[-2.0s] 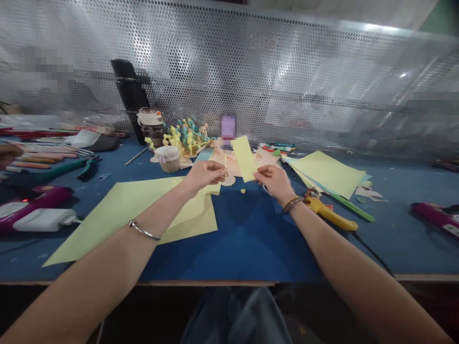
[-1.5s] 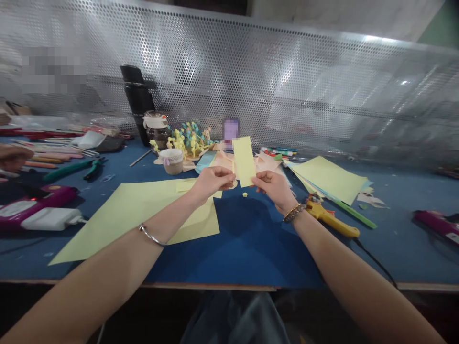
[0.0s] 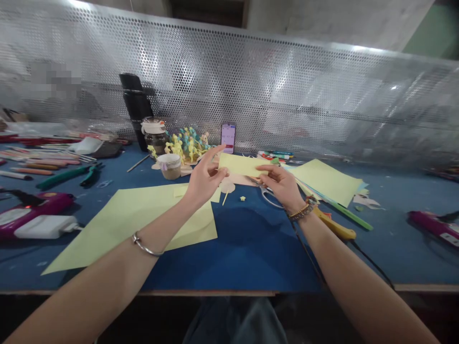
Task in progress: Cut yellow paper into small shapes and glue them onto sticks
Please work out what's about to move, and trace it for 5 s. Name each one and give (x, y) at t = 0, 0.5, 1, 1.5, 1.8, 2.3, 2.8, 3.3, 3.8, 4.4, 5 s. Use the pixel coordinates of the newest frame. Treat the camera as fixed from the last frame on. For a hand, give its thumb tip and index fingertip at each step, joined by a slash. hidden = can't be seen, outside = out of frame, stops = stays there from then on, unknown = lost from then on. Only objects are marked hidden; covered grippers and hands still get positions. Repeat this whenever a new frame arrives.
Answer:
wide yellow paper rectangle: (240, 166) (255, 175) (251, 175) (251, 174) (251, 173) (251, 173) (250, 176) (249, 181) stops
long yellow paper strip: (183, 191) (183, 191) (183, 191) (198, 186) (199, 185) (201, 165) (222, 163) (240, 180) (241, 173) (240, 170) (238, 171)
left hand: (228, 170)/(226, 146) (194, 151)/(194, 148) (189, 193)/(187, 189) (188, 193)/(188, 188) (188, 193)/(189, 186) (198, 179)/(195, 181) (219, 174)/(221, 176) (231, 198)/(231, 194) (237, 191)/(237, 166) (237, 182)/(234, 176) (234, 177)/(231, 175)
right hand: (261, 176)/(256, 170) (265, 177)/(260, 172) (262, 181)/(256, 177) (261, 180)/(255, 176) (261, 180)/(255, 176) (259, 180)/(254, 177) (260, 182)/(253, 178) (256, 184)/(250, 164) (253, 181)/(251, 178) stops

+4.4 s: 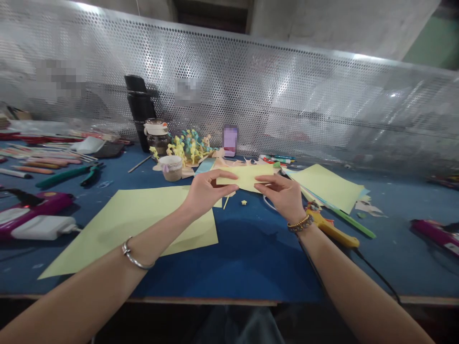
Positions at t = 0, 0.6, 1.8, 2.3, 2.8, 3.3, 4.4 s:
long yellow paper strip: (245, 176) (244, 176) (232, 195) (229, 193) (232, 187) (228, 192) (234, 199)
left hand: (239, 186)/(237, 180) (237, 181)/(234, 179) (235, 178)/(235, 183) (229, 172)/(230, 178) (239, 183)/(235, 178) (230, 173)/(228, 175) (239, 179)/(238, 176)
right hand: (256, 186)/(254, 180) (256, 185)/(254, 181) (235, 203)/(238, 207) (234, 206)/(238, 208) (236, 201)/(240, 204) (232, 205)/(238, 207) (236, 196)/(237, 202)

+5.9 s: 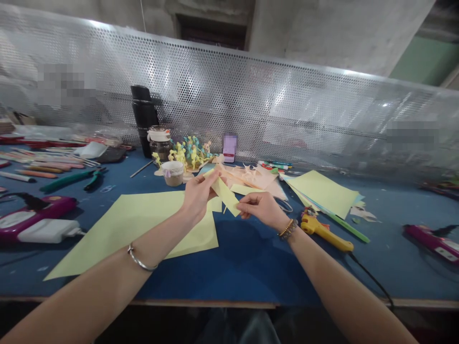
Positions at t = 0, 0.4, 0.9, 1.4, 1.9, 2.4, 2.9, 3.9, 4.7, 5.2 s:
long yellow paper strip: (227, 196) (229, 188) (232, 186) (234, 193) (234, 195) (226, 188) (224, 187) (230, 188) (199, 155) (200, 154)
silver scissors: (283, 204) (283, 204) (283, 204) (283, 204) (283, 204) (283, 204) (273, 202) (248, 187) (243, 194) (230, 201)
left hand: (221, 171)/(221, 175) (216, 166)/(221, 168) (240, 191)/(236, 196) (239, 199)/(236, 205) (241, 197)/(236, 203) (235, 192)/(234, 196) (231, 190)/(231, 192) (239, 195)/(238, 196) (219, 171)/(219, 171) (219, 172)/(217, 168)
right hand: (236, 207)/(238, 209) (238, 203)/(240, 207) (239, 201)/(241, 206) (238, 202)/(243, 207) (239, 205)/(242, 210) (264, 195)/(263, 195) (277, 203)/(277, 205) (240, 201)/(247, 199) (244, 203)/(250, 209) (237, 211)/(245, 220)

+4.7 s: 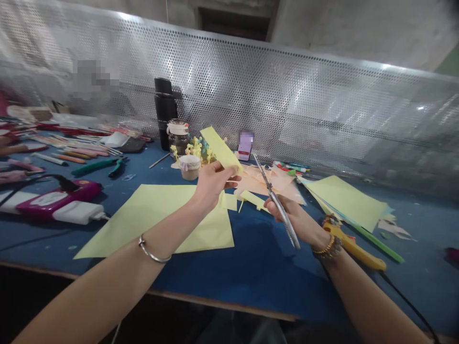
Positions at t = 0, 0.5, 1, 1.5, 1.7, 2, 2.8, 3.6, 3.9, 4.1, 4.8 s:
long yellow paper strip: (220, 150) (221, 148) (228, 151) (228, 152) (227, 151) (227, 151) (228, 149) (232, 160) stops
silver scissors: (273, 195) (258, 201) (257, 200) stops
right hand: (264, 204)/(268, 210) (257, 211)/(263, 221) (262, 206)/(261, 222) (261, 205)/(261, 223) (261, 206)/(260, 222) (261, 206)/(260, 222) (257, 207)/(266, 222) (260, 204)/(262, 222) (260, 203)/(262, 221) (260, 204)/(264, 223) (257, 207)/(267, 224)

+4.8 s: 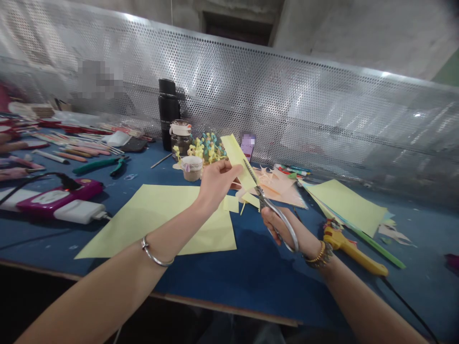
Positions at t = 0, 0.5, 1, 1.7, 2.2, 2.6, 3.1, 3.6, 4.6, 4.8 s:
long yellow paper strip: (238, 162) (236, 164) (244, 170) (244, 171) (243, 174) (245, 177) (248, 179) (248, 180) (248, 186) (248, 186)
left hand: (241, 168)/(239, 173) (237, 163)/(236, 167) (244, 168)/(241, 173) (244, 168)/(242, 172) (241, 163)/(238, 164) (242, 168)/(242, 169) (245, 172)/(244, 172) stops

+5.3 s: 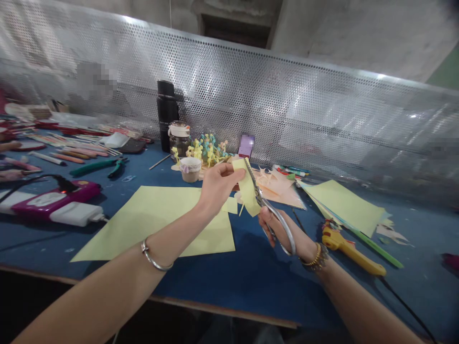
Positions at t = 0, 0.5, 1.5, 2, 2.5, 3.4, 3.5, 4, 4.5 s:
long yellow paper strip: (246, 187) (245, 187) (222, 205) stops
silver scissors: (260, 199) (259, 199) (264, 197) (274, 198) (282, 204) (290, 217) stops
thin yellow paper sliver: hidden hidden (225, 161) (237, 171) (240, 172) (251, 175) (253, 177) (261, 190) (259, 184)
left hand: (245, 174)/(244, 174) (244, 173)/(243, 174) (228, 186)/(228, 172) (245, 182)/(241, 188) (251, 183)/(247, 189) (235, 164)/(231, 163) (235, 165)/(232, 164) (258, 191)/(258, 197) (247, 179)/(245, 183)
right hand: (260, 208)/(265, 227) (256, 211)/(262, 227) (260, 204)/(269, 225) (283, 197)/(272, 220) (284, 211)/(291, 212) (271, 183)/(266, 185) (275, 182)/(270, 185) (271, 189)/(267, 188) (278, 185)/(274, 183)

